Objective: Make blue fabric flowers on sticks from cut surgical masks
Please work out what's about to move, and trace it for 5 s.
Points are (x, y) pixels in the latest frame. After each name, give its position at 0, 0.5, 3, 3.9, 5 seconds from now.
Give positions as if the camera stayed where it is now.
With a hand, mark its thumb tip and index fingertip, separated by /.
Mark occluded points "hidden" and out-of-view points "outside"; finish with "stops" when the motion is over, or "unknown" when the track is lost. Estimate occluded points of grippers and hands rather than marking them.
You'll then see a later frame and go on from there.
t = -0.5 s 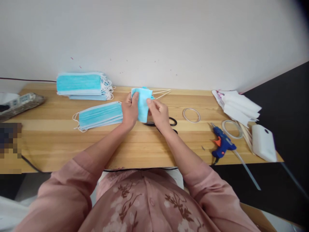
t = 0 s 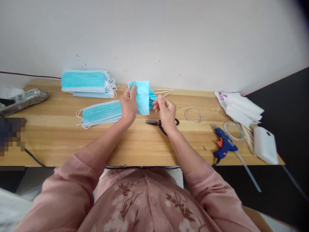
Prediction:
folded blue mask fabric piece: (141, 97) (137, 94) (124, 97) (127, 99) (128, 99)
black-handled scissors: (161, 124) (161, 124) (145, 120) stops
left hand: (134, 84)/(136, 95) (130, 82)/(132, 92) (116, 85)/(121, 88) (119, 87)/(126, 92) (120, 89)/(125, 91)
right hand: (158, 95)/(154, 105) (151, 99)/(152, 110) (147, 120)/(133, 119) (147, 118)/(134, 117) (146, 117)/(136, 117)

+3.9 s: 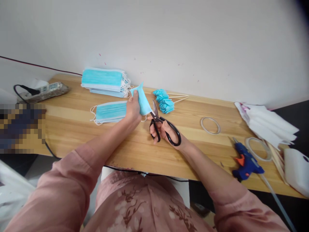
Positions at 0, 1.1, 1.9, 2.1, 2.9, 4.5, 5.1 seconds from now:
right hand: (163, 121)/(148, 119) (162, 121)/(149, 120) (160, 121)/(149, 120) (160, 121)/(149, 120) (159, 121)/(148, 120) (163, 122)/(157, 105) (163, 122)/(158, 105)

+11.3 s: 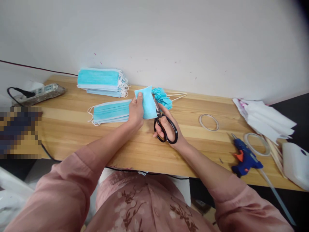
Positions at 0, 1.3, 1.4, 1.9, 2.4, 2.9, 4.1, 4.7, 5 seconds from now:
left hand: (141, 90)/(144, 99) (143, 90)/(145, 96) (143, 90)/(144, 96) (144, 90)/(145, 95) (147, 93)/(148, 98) stops
right hand: (162, 116)/(157, 102) (161, 115)/(158, 102) (161, 115)/(158, 102) (167, 113)/(157, 102) stops

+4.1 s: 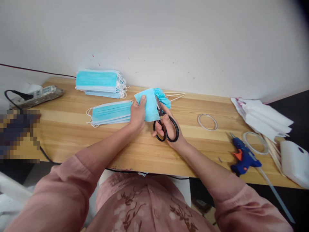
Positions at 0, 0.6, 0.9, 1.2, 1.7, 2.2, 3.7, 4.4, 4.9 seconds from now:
left hand: (145, 93)/(146, 99) (145, 93)/(147, 99) (144, 93)/(147, 99) (144, 94)/(147, 99) (147, 92)/(147, 99) (149, 93)/(149, 99) (152, 95)/(151, 103) stops

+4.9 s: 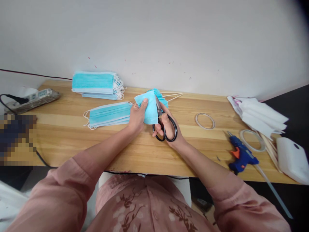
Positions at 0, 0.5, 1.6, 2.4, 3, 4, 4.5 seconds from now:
right hand: (164, 111)/(157, 100) (164, 111)/(158, 101) (168, 109)/(159, 100) (167, 111)/(159, 99) (166, 110)/(160, 99) (169, 108)/(159, 99) (169, 108)/(159, 99)

